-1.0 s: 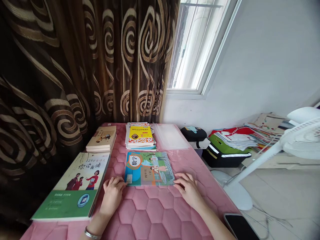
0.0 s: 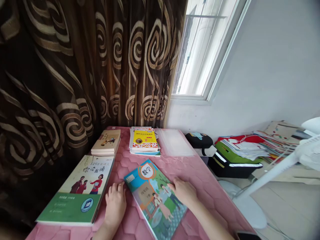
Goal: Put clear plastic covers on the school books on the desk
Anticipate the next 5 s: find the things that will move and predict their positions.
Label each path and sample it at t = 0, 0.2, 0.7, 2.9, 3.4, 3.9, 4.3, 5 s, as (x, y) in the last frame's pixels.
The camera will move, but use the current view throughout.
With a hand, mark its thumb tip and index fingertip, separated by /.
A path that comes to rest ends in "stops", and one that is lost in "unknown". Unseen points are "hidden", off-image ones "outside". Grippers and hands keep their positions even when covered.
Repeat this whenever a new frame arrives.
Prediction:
blue math textbook: (156, 198) (156, 200) (153, 190) (155, 185) (156, 178) (152, 177) (111, 193) (86, 190)
left hand: (121, 189)/(124, 184) (129, 188)/(135, 179) (151, 185)/(151, 174) (141, 181)/(139, 184) (137, 182)/(138, 180) (133, 173)/(132, 176) (94, 181)/(91, 188) (63, 185)/(65, 183)
right hand: (170, 182)/(173, 182) (174, 194)/(174, 195) (169, 192)/(167, 183) unknown

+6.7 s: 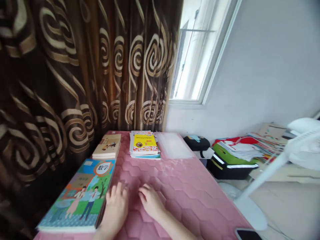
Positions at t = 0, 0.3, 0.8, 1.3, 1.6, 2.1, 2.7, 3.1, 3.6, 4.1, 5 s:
clear plastic book cover: (174, 145) (174, 145) (175, 144) (173, 145) (172, 145) (172, 196) (167, 199) (162, 199) (159, 200) (153, 195) (160, 200)
left hand: (120, 195)/(125, 185) (137, 188)/(139, 180) (137, 187)/(139, 180) (137, 187)/(139, 180) (137, 187)/(139, 180) (136, 185)/(139, 180) (137, 186)/(139, 181) (147, 186)/(148, 186) (147, 200)/(143, 188) (116, 195)/(116, 188) (158, 205)/(160, 190)
right hand: (142, 192)/(136, 191) (175, 191)/(168, 185) (175, 154)/(172, 152) (172, 149)/(169, 149) (183, 143)/(180, 143) (167, 219)/(158, 221) (182, 187)/(184, 186) (167, 189)/(165, 192) (160, 201)/(156, 202) (180, 187)/(179, 183) (186, 182)/(182, 178)

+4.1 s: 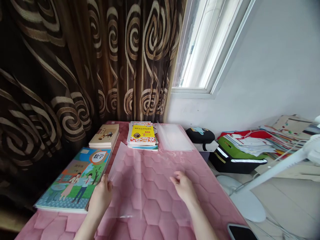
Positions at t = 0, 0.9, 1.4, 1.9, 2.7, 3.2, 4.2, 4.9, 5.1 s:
clear plastic book cover: (146, 183) (152, 186) (144, 179) (141, 179) (142, 180) (146, 188) stops
yellow book with orange patterned borders: (143, 133) (143, 133) (143, 133) (142, 132) (143, 140) (145, 145) (173, 181) stops
left hand: (108, 182)/(109, 176) (149, 194)/(153, 181) (149, 196)/(153, 180) (149, 198)/(152, 180) (150, 197)/(153, 180) (150, 194)/(153, 180) (154, 228)/(153, 189) (154, 217)/(154, 190) (155, 217)/(154, 190)
right hand: (173, 178)/(173, 174) (180, 174)/(178, 170) (151, 139)/(154, 140) (148, 137)/(150, 139) (151, 147)/(151, 147) (152, 147)/(152, 147) (185, 184)/(184, 188) (186, 185)/(186, 189) (186, 184)/(187, 189)

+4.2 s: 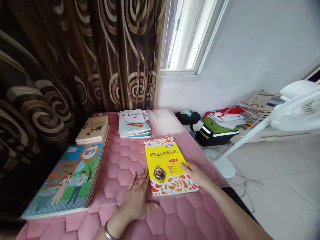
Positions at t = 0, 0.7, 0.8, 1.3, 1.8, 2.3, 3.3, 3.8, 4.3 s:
left hand: (155, 208)/(150, 174) (154, 198)/(151, 175) (154, 198)/(151, 175) (154, 198)/(151, 175) (155, 200)/(152, 176) (155, 200)/(152, 176) (155, 199)/(153, 176) (155, 202)/(152, 176) (111, 181)/(107, 171)
right hand: (178, 164)/(178, 167) (179, 164)/(180, 167) (179, 164)/(180, 167) (179, 165)/(180, 168) (180, 165)/(180, 168) (180, 164)/(179, 167) (179, 164)/(178, 163) (175, 162)/(175, 167) (173, 162)/(173, 163)

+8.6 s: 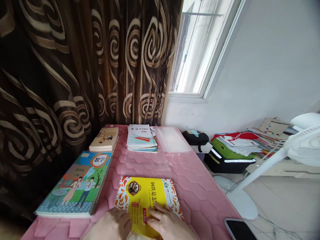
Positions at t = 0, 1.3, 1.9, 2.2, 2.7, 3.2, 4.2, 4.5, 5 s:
clear plastic book cover: (146, 167) (149, 161) (145, 158) (145, 163) (146, 162) (146, 160) (148, 159) (146, 157) (147, 156)
yellow book with orange patterned borders: (149, 205) (149, 195) (149, 197) (149, 198) (148, 197) (148, 193) (149, 192) (148, 189) (148, 188)
right hand: outside/(145, 225) (133, 185)/(130, 172) (133, 183)/(130, 173) (132, 184)/(130, 174) (136, 182)/(130, 177) unknown

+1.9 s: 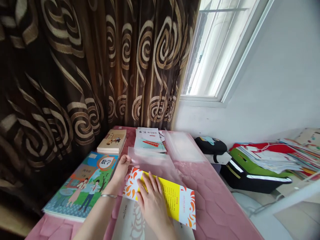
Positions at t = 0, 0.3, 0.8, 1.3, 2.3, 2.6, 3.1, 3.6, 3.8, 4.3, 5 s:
yellow book with orange patterned borders: (155, 211) (155, 212) (154, 210) (154, 205) (155, 205) (155, 202) (154, 201) (155, 200) (154, 198) stops
left hand: (133, 155)/(130, 160) (132, 166)/(132, 165) (134, 177)/(133, 165) (134, 173)/(132, 165) (136, 174)/(133, 167) (134, 172)/(131, 168) stops

